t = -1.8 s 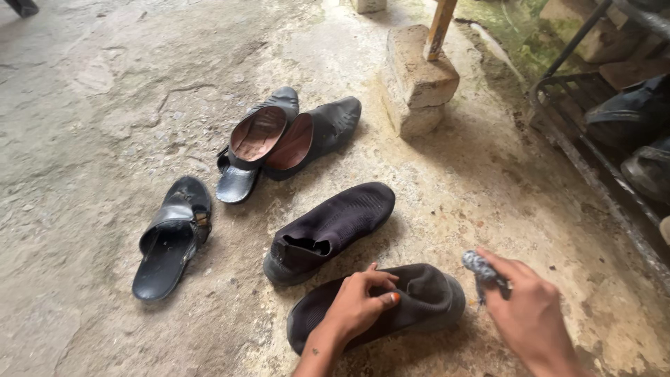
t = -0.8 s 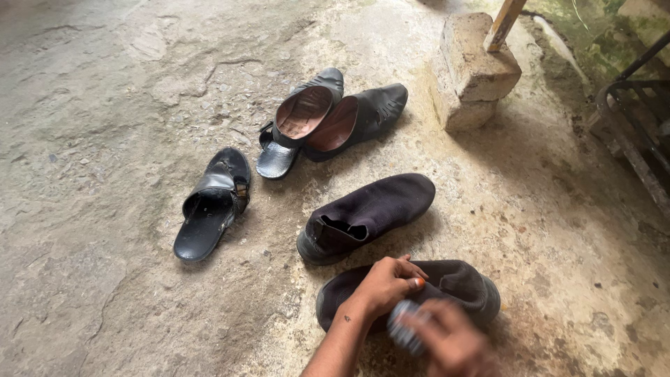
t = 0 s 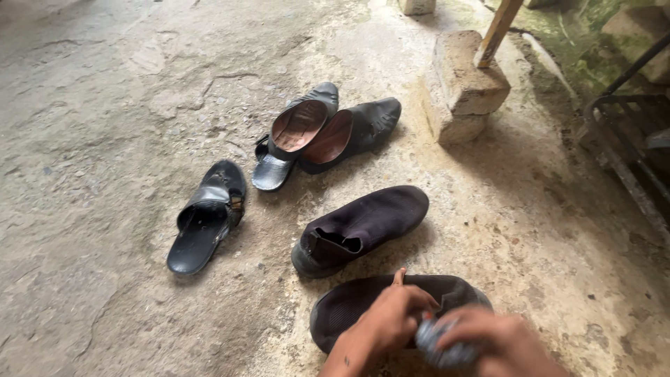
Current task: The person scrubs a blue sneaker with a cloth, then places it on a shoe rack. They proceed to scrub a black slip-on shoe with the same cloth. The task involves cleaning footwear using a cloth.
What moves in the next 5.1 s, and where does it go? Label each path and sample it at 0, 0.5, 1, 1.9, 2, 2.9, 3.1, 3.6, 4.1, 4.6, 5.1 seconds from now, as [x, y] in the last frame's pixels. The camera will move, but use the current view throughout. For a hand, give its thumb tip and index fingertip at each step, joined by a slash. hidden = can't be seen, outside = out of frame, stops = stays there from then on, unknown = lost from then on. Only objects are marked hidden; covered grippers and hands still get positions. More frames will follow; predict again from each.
blue-grey patterned cloth: [444, 343] [516, 291] [488, 346] [448, 323] outside [462, 281] outside [443, 312] [476, 267] [462, 288] [452, 271]
black knit slip-on shoe: [398, 309] [414, 310] [417, 319] [430, 323] [434, 322] [431, 333] [434, 325] [432, 323] [433, 331] [431, 330] [437, 333]
left hand: [417, 322]/[432, 310] [443, 330]/[425, 331] [407, 361]/[419, 303] [407, 308]/[424, 301] [405, 312]/[422, 302] [411, 305]/[422, 302] [411, 302]/[422, 298] [411, 301]/[423, 298] [410, 304]/[423, 302] [408, 307]/[421, 301] [412, 314]/[427, 309]
right hand: [459, 350]/[437, 342] [529, 314]/[501, 287] [491, 359]/[474, 340] [467, 337]/[450, 311] [435, 363]/[414, 344] [490, 309]/[465, 281] outside [468, 349]/[436, 324] [498, 285]/[472, 257] [464, 324]/[445, 310] [466, 290]/[439, 266]

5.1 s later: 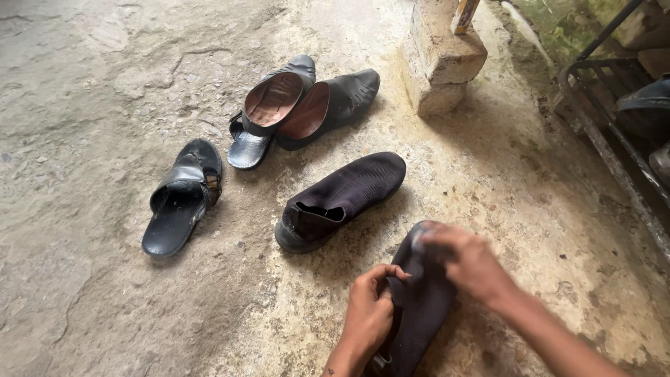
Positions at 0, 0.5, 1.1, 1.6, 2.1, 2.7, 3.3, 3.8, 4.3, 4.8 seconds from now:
blue-grey patterned cloth: [430, 243] [450, 246] [420, 295] [413, 329] [417, 351] [478, 256] [462, 277] [407, 220] [419, 241] [488, 256]
black knit slip-on shoe: [417, 304] [418, 301] [414, 292] [413, 297] [410, 295] [416, 274] [410, 289] [410, 288] [403, 284] [425, 254]
left hand: [392, 287]/[406, 281] [390, 285]/[407, 281] [393, 280]/[408, 273] [389, 283]/[406, 275] [390, 284]/[408, 274] [403, 301]/[419, 299] [397, 310]/[372, 249] [380, 323]/[362, 257] [358, 312]/[362, 255] [405, 302]/[386, 236]
right hand: [444, 261]/[417, 240] [459, 268]/[441, 252] [454, 317]/[413, 304] [435, 342]/[411, 336] [441, 362]/[410, 354] [483, 279]/[474, 254] [469, 291]/[457, 261] [417, 235]/[408, 215] [438, 266]/[419, 236] [489, 279]/[479, 253]

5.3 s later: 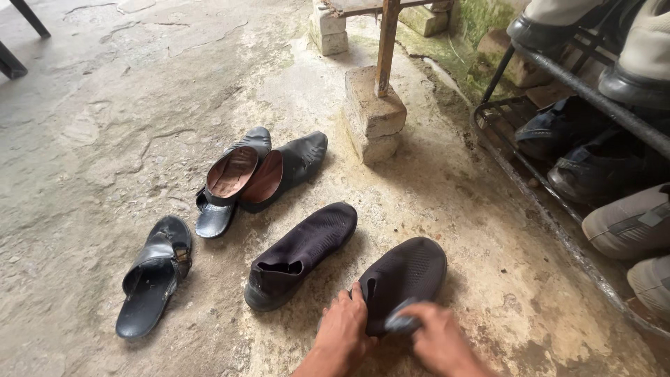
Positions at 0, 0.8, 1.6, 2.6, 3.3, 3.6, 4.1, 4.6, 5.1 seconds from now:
blue-grey patterned cloth: [402, 318] outside outside hidden hidden hidden hidden [498, 207] [482, 222]
black knit slip-on shoe: [398, 288] [408, 238] [408, 238] [408, 238] [408, 238] [408, 238] [408, 238] [408, 238] [388, 244]
black knit slip-on shoe: [301, 254] [301, 254] [301, 254] [301, 254] [301, 254] [301, 254] [301, 254] [301, 254] [333, 246]
navy blue sneaker: [553, 130] [553, 130] [553, 130] [553, 130] [556, 145] [550, 161] [563, 175] [596, 156] [596, 156]
navy blue sneaker: [595, 171] [595, 171] [595, 171] [595, 171] [602, 183] [621, 190] [619, 205] [631, 213] [631, 213]
taupe grey sneaker: [628, 223] [628, 223] [628, 236] [660, 269] stops
taupe grey sneaker: [651, 285] [651, 285] outside outside stops
left hand: [368, 343]/[349, 281] [537, 262]/[519, 251] [653, 257]/outside [612, 188]/[650, 177] [570, 158]/[598, 122] [576, 156]/[580, 151] [568, 173]/[602, 133] [367, 220]/[377, 191] [296, 271]/[335, 209]
right hand: [416, 323]/[390, 305] outside outside [666, 263]/outside [597, 192]/[636, 152] [619, 186]/[642, 169] [604, 198]/[638, 179] [481, 200]/[491, 207] [370, 272]/[367, 250]

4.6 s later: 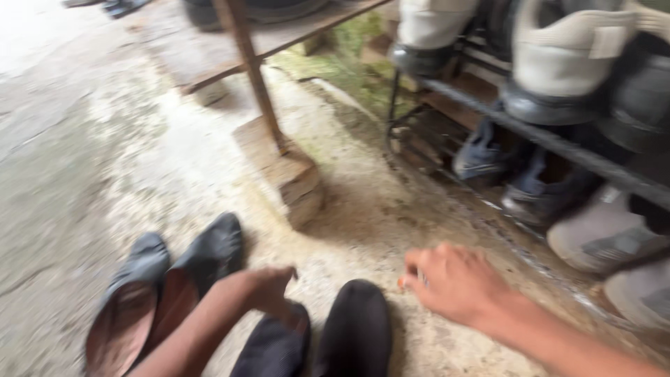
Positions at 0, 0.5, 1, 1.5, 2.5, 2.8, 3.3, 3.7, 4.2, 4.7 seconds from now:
blue-grey patterned cloth: [421, 278] [412, 289] [404, 299] [398, 307] [409, 311] [277, 344] [332, 330] [319, 349] [375, 293] [277, 347]
black knit slip-on shoe: [354, 335] [328, 347] [420, 309] [467, 332] stops
black knit slip-on shoe: [272, 346] outside [282, 369] [312, 351] [307, 363] [312, 356] [295, 357] [287, 362] [293, 337] [295, 318]
left hand: [293, 332]/[293, 278] outside/[251, 327] [276, 364]/[298, 312] [328, 362]/[306, 355] [287, 373]/[278, 356] [294, 374]/[280, 355] [298, 366]/[287, 345] outside/[280, 371] [280, 342]/[278, 346] [274, 321]/[274, 337]
right hand: [402, 279]/[414, 276] outside/[307, 366] [453, 315]/[443, 296] [398, 317]/[406, 286] [417, 331]/[394, 312] [312, 341]/[278, 327] [363, 344]/[332, 323] [349, 371]/[315, 354] [396, 323]/[380, 291] [297, 374]/[285, 342]

